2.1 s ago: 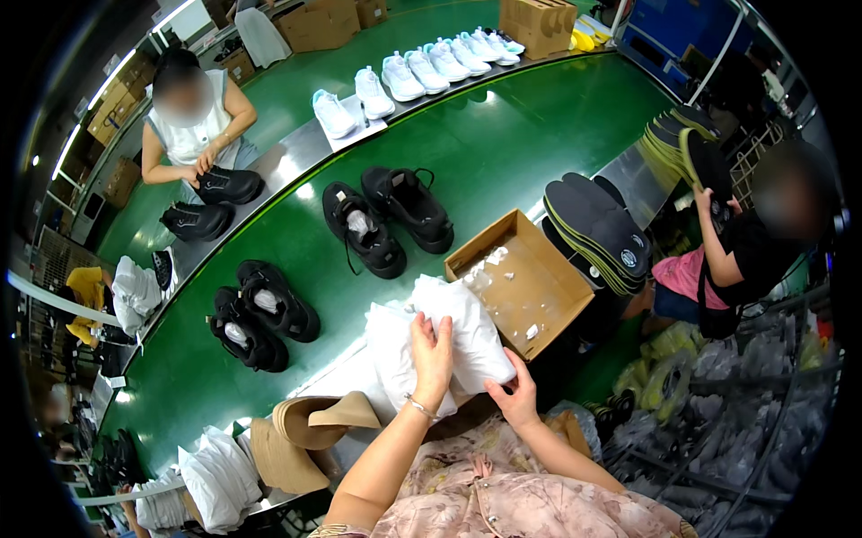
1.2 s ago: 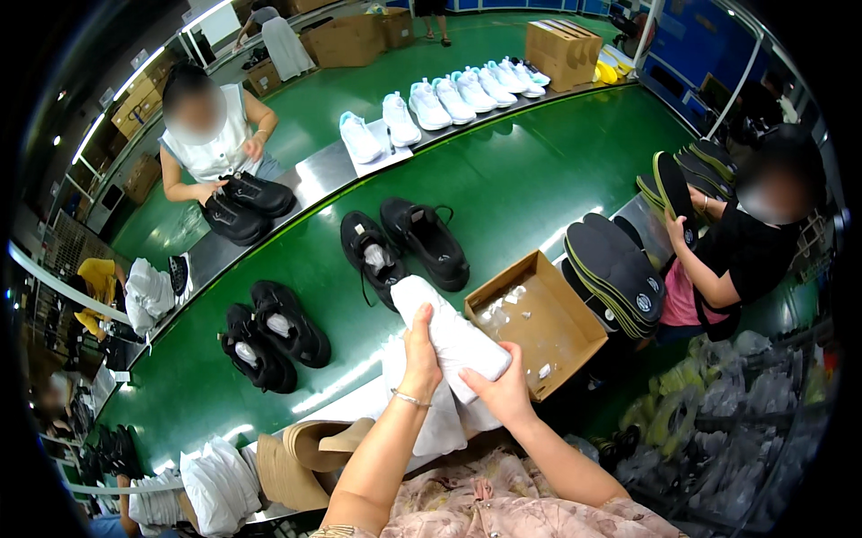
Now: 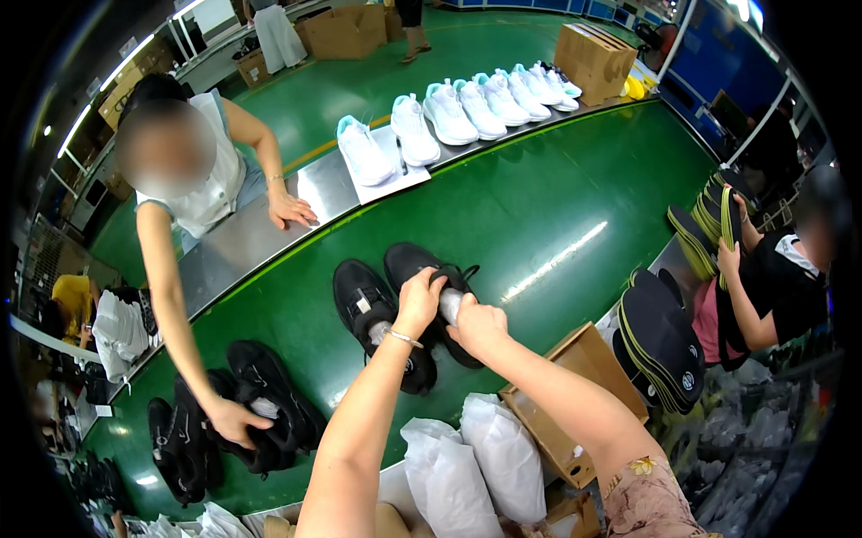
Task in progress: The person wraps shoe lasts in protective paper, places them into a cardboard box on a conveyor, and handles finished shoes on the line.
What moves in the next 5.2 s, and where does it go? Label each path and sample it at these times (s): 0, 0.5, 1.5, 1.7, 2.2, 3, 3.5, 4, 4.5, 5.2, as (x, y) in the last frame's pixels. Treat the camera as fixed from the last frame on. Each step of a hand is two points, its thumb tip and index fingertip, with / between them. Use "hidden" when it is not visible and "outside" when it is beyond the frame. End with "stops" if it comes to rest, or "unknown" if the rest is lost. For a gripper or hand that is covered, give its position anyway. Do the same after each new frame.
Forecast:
white paper-wrapped shoe form: (451, 305) (440, 310) (416, 320) stops
brown cardboard shoe form: hidden hidden hidden hidden hidden (381, 536) outside outside outside outside
white tissue paper sheet: hidden hidden hidden hidden hidden hidden outside outside outside (535, 535)
nested stack of brown cardboard forms: (344, 521) (344, 521) (344, 521) (344, 521) (344, 521) (342, 509) (327, 512) stops
left hand: (442, 277)/(437, 273) (442, 285)/(433, 277) (421, 290)/(383, 251) (411, 310)/(372, 266) outside outside outside outside outside (479, 532)/(479, 533)
right hand: (451, 331)/(470, 308) (448, 305)/(454, 301) (594, 487)/(590, 496) (582, 496)/(578, 506) outside (401, 531)/(395, 529) outside outside (529, 536)/(528, 534) (531, 522)/(533, 521)

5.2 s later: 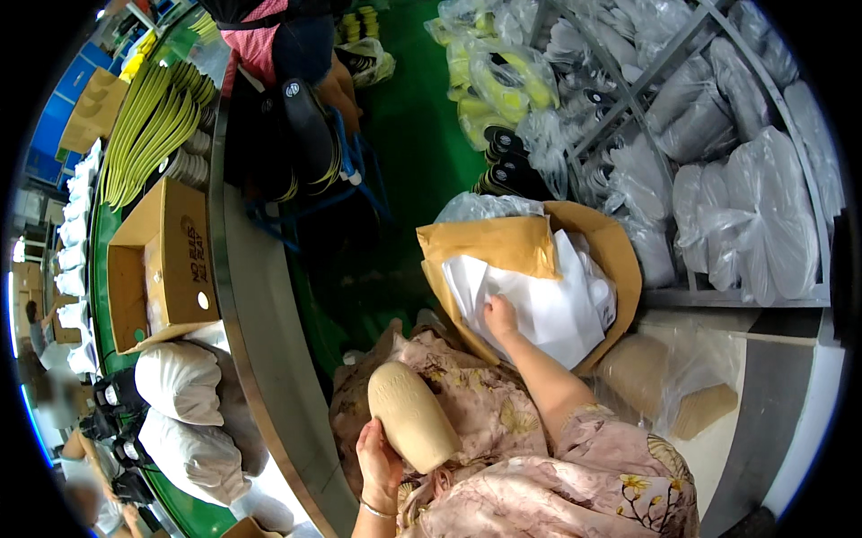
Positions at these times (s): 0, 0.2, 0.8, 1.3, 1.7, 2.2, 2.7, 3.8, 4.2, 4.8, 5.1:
brown cardboard shoe form: (412, 417) (417, 407) (404, 393) hidden hidden hidden hidden hidden hidden hidden hidden
white tissue paper sheet: (515, 307) (519, 306) (462, 423) (421, 433) (388, 451) (375, 464) (375, 459) (343, 476) (343, 476) (344, 474) (291, 510)
left hand: (376, 419)/(385, 419) (384, 410)/(389, 413) (386, 423)/(416, 416) (368, 451)/(373, 439) (340, 458)/(351, 448) (322, 469)/(338, 474) (338, 484)/(336, 462) (291, 507)/(315, 459) (292, 514)/(323, 450) outside/(347, 472) (256, 529)/(272, 480)
right hand: (487, 307)/(490, 303) (504, 322)/(502, 308) (438, 509)/(429, 497) (424, 516)/(414, 503) (412, 486)/(388, 446) (354, 476)/(323, 399) (359, 494)/(342, 375) (355, 456)/(322, 448) (354, 456)/(342, 449) (340, 465)/(327, 456) outside/(335, 508)

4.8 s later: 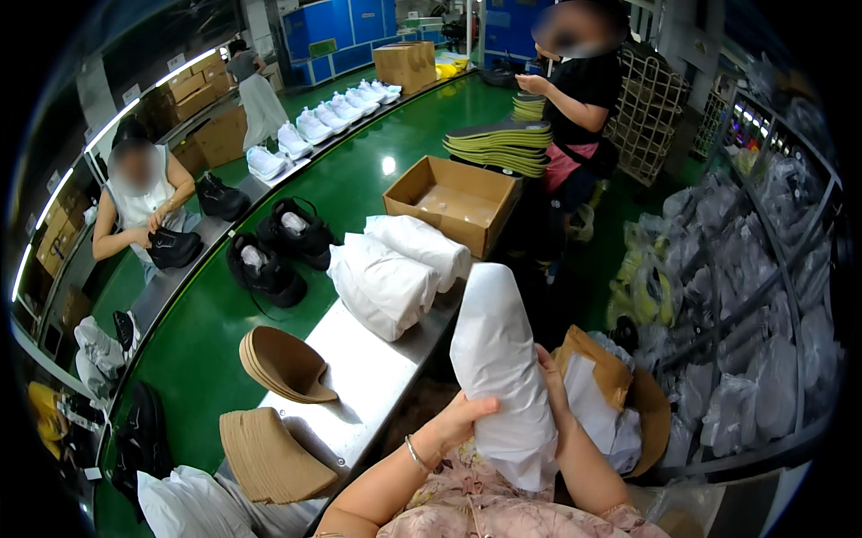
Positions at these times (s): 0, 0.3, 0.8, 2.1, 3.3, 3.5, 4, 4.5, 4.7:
white tissue paper sheet: (501, 374) (480, 351) (509, 337) (474, 313) (461, 302) (462, 306) (475, 308) (500, 307) (504, 315)
left hand: (492, 396)/(510, 371) (457, 334)/(486, 329) (467, 296)/(498, 295) (428, 304)/(476, 288) (434, 301)/(464, 284) (431, 302)/(468, 287) (455, 331)/(486, 302) (517, 347)/(510, 315) (511, 353)/(489, 312)
right hand: (529, 353)/(518, 349) (579, 397)/(564, 336) (618, 389)/(606, 382) (512, 348)/(512, 349) (493, 370)/(493, 354) (493, 372)/(495, 361) (520, 353)/(508, 324) (532, 381)/(565, 335) (531, 377)/(573, 334)

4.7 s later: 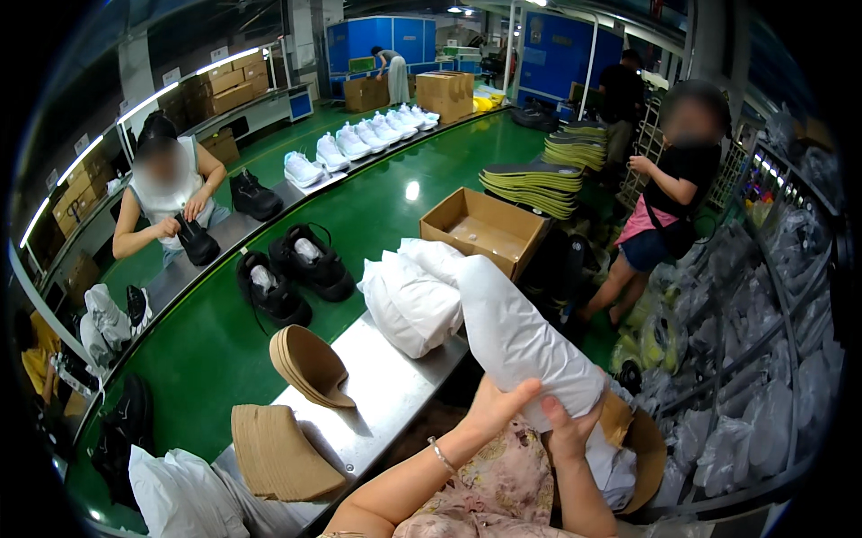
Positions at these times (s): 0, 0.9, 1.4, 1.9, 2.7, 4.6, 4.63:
white tissue paper sheet: (528, 343) (446, 280) (437, 294) (445, 286) stops
brown cardboard shoe form: hidden hidden hidden hidden (351, 383) (421, 372) (439, 372)
nested stack of brown cardboard forms: (310, 366) (310, 366) (310, 366) (310, 366) (342, 376) stops
left hand: (533, 377)/(513, 339) (408, 234)/(393, 238) (398, 255)/(403, 264) (305, 282)/(286, 267) (312, 336)/(319, 329) (334, 334)/(330, 327) (335, 336)/(332, 328)
right hand: (547, 401)/(587, 366) (456, 309)/(494, 280) (444, 324)/(486, 294) (453, 336)/(465, 313) (342, 362)/(340, 374) (476, 326)/(458, 340) (492, 323)/(472, 335)

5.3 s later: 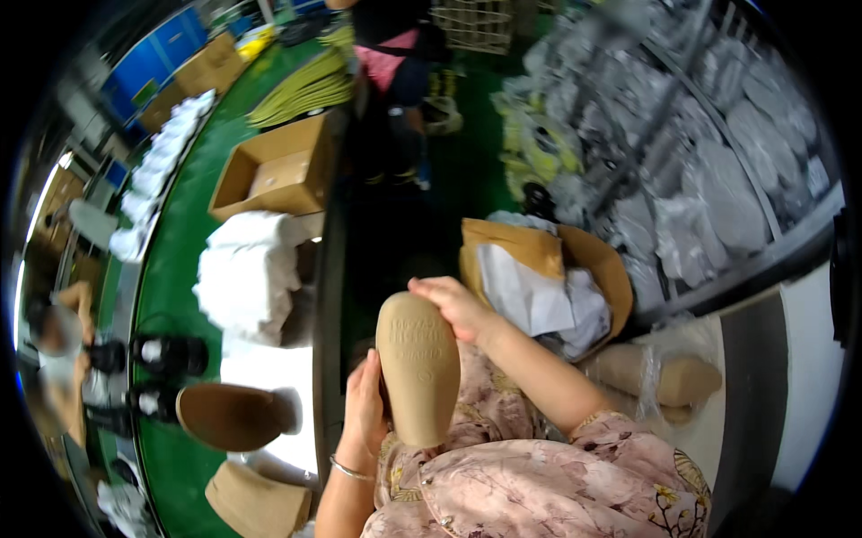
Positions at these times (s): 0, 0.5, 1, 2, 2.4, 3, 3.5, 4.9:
brown cardboard shoe form: (418, 366) (420, 370) (428, 358) (390, 324) (378, 330) (363, 336) (353, 332) hidden
white tissue paper sheet: (521, 289) (521, 292) (521, 301) (441, 338) (450, 339) (436, 377) (423, 371) (416, 365)
left hand: (373, 352)/(397, 349) (382, 357)/(404, 355) (391, 347)/(411, 346) (373, 342)/(412, 337) (391, 357)/(395, 349) (374, 365)/(387, 352) (375, 369)/(380, 354) (375, 347)/(386, 332)
right hand: (414, 282)/(412, 299) (517, 302)/(520, 303) (504, 295)/(510, 295) (433, 436)/(432, 429) (430, 441)/(425, 438) (394, 314)/(397, 294) (386, 311)/(390, 302) (409, 373)/(372, 345)

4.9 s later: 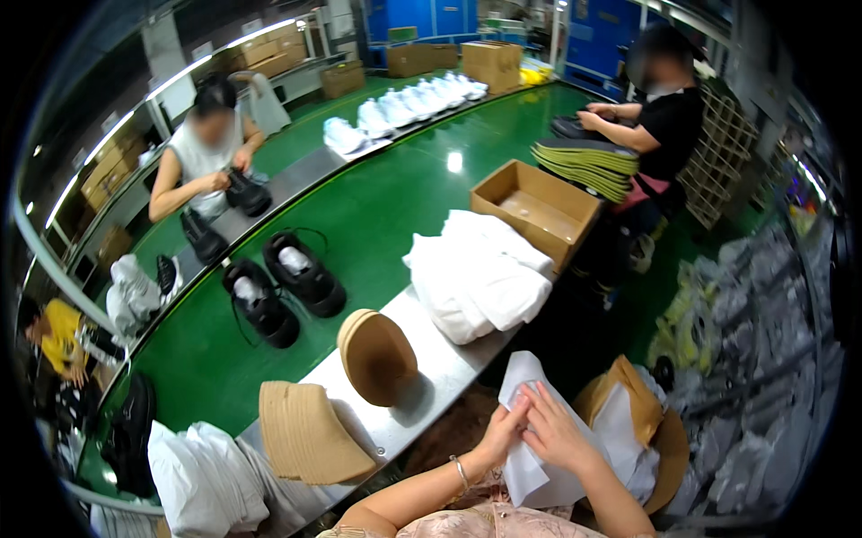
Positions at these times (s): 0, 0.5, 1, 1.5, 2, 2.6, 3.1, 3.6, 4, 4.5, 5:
white tissue paper sheet: (539, 433) (525, 417) (521, 400) (517, 402) (519, 411) (527, 417) (526, 417) (555, 397) (558, 368) (569, 353) (561, 363)
left hand: (523, 399)/(529, 393) (506, 393)/(518, 386) (501, 383)/(516, 375) (514, 387)/(508, 373) (505, 383)/(508, 373) (508, 385)/(516, 385) (513, 383)/(516, 381) (515, 403)/(514, 397) (514, 389)/(506, 374) (559, 371)/(560, 366) (529, 357)/(563, 355)
right hand: (527, 435)/(523, 396) (529, 411)/(542, 368) (513, 424)/(557, 355) (508, 421)/(560, 358) (544, 386)/(558, 371) (566, 380)/(574, 377) (512, 431)/(551, 367) (554, 412)/(581, 354) (543, 402)/(589, 341) (611, 365)/(590, 349) (617, 362)/(581, 351)

